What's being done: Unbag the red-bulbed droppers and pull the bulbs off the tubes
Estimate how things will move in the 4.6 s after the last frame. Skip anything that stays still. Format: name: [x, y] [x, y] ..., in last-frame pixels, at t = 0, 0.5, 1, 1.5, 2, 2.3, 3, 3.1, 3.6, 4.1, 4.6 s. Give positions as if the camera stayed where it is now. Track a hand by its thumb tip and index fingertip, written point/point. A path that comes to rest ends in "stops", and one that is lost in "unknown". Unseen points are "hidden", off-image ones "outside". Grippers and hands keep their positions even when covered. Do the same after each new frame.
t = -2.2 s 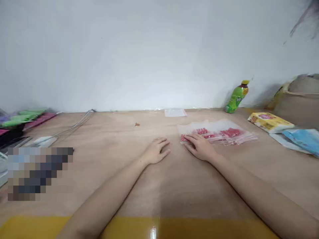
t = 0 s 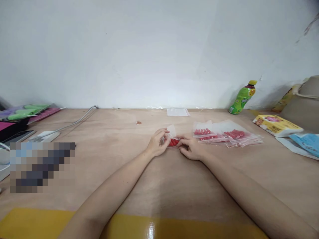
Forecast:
clear zip bag: [170, 137] [170, 144] [168, 141] [167, 142] [167, 142] [166, 142] [166, 141] [165, 142] [163, 138] [163, 138] [165, 140]
bunch of red-bulbed droppers: hidden hidden hidden hidden hidden [174, 139] [179, 137] [182, 134] [185, 131] stops
left hand: [168, 139]/[167, 140] [170, 149]/[173, 136] [170, 145]/[169, 135] [169, 146]/[167, 135] [169, 145]/[167, 137] [168, 145]/[167, 136] [167, 145]/[165, 135] [166, 146]/[164, 134] [163, 142]/[160, 133] [163, 143]/[161, 134] [165, 143]/[165, 135]
right hand: [181, 147]/[177, 149] [182, 142]/[178, 141] [176, 147]/[173, 139] [175, 148]/[175, 140] [174, 143]/[175, 145] [178, 144]/[176, 140] [180, 141]/[180, 138] [184, 137]/[184, 134] [189, 134]/[185, 133] [185, 140]/[182, 139] [182, 139]/[180, 138]

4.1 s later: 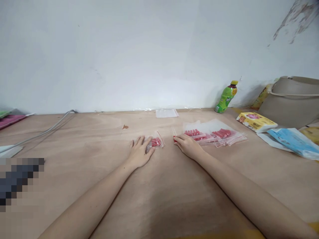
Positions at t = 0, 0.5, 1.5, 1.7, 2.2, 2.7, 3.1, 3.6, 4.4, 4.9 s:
clear zip bag: [154, 142] [156, 143] [157, 149] [157, 149] [157, 149] [157, 150] [157, 149] [150, 141] [141, 145] [143, 146]
bunch of red-bulbed droppers: [155, 143] [155, 143] [161, 150] [161, 149] [164, 148] [167, 149] [170, 146] [186, 122] [168, 138] [166, 139]
right hand: [175, 142]/[173, 141] [173, 142]/[171, 141] [165, 154]/[164, 148] [165, 153]/[165, 150] [163, 155]/[163, 149] [167, 155]/[167, 150] [171, 151]/[168, 148] [184, 124]/[183, 120] [167, 142]/[164, 140] [170, 143]/[167, 142]

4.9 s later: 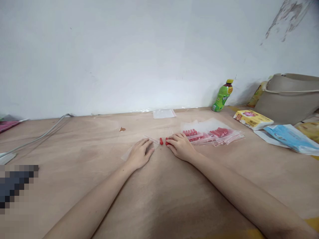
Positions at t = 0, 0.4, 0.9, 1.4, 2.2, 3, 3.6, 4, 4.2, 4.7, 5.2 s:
clear zip bag: [141, 148] [140, 151] [105, 142] [102, 147] stops
clear zip bag: [190, 131] [190, 131] [190, 131] [190, 131] [155, 146] [148, 169] [148, 169] [148, 168] [146, 168] [147, 167] [143, 163]
left hand: [154, 148]/[153, 142] [158, 151]/[157, 144] [120, 139]/[116, 135] [144, 141]/[142, 134] [138, 131]/[140, 130] [157, 154]/[163, 155] [157, 156]/[161, 157] [156, 155]/[161, 156] [155, 154]/[160, 154] [158, 157]/[158, 158] [149, 148]/[154, 149]
right hand: [169, 144]/[166, 143] [164, 151]/[160, 142] [164, 150]/[163, 143] [194, 140]/[191, 135] [166, 135]/[171, 138] [157, 162]/[169, 150] [158, 160]/[165, 151] [162, 158]/[163, 153] [163, 159]/[159, 158] [162, 156]/[162, 160] [166, 163]/[164, 164]

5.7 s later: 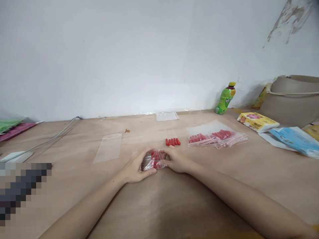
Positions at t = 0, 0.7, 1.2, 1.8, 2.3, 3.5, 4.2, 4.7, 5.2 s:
bunch of red-bulbed droppers: hidden [157, 157] [168, 146] [168, 132] [162, 140] stops
bunch of red-bulbed droppers: hidden hidden [154, 158] [154, 158] [154, 158] [157, 161] [163, 159] [167, 159] [185, 132]
right hand: [159, 163]/[156, 159] [158, 162]/[157, 159] [170, 148]/[172, 143] [169, 132]/[165, 131] [163, 146]/[158, 147] [161, 166]/[162, 157] [164, 164]/[163, 158] [168, 165]/[167, 157] [184, 127]/[183, 126]

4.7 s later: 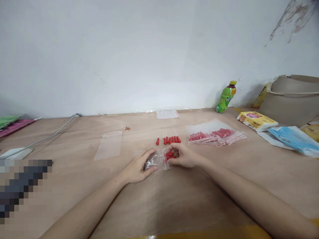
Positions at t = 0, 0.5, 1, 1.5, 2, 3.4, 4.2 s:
clear zip bag: [155, 161] [151, 163] [148, 164] [148, 164] [147, 165] hidden [111, 144]
clear zip bag: [199, 133] [199, 133] [199, 133] [199, 133] [199, 133] [200, 130] [168, 183]
bunch of red-bulbed droppers: [168, 156] [185, 130] [150, 136] [156, 140] stops
left hand: [155, 167]/[158, 151] [151, 169]/[156, 153] [152, 130]/[152, 133] [156, 136]/[154, 135] [152, 138]/[152, 134] unknown
right hand: [168, 162]/[168, 154] [185, 125]/[184, 124] [152, 138]/[147, 137] [168, 138]/[167, 139] [165, 169]/[157, 159] [203, 122]/[203, 122] [164, 155]/[165, 157]

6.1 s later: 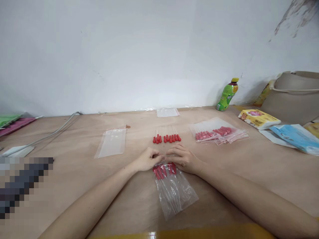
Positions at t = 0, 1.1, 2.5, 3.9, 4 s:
clear zip bag: [172, 188] [172, 187] [178, 183] [172, 168] [169, 163]
left hand: [165, 157]/[160, 164] [165, 160]/[165, 164] [162, 161]/[162, 161] [159, 160]/[157, 163] [156, 161]/[155, 163]
right hand: [170, 159]/[165, 161] [167, 158]/[168, 159] [165, 163]/[161, 159] [168, 181]/[170, 159] [171, 180]/[171, 157]

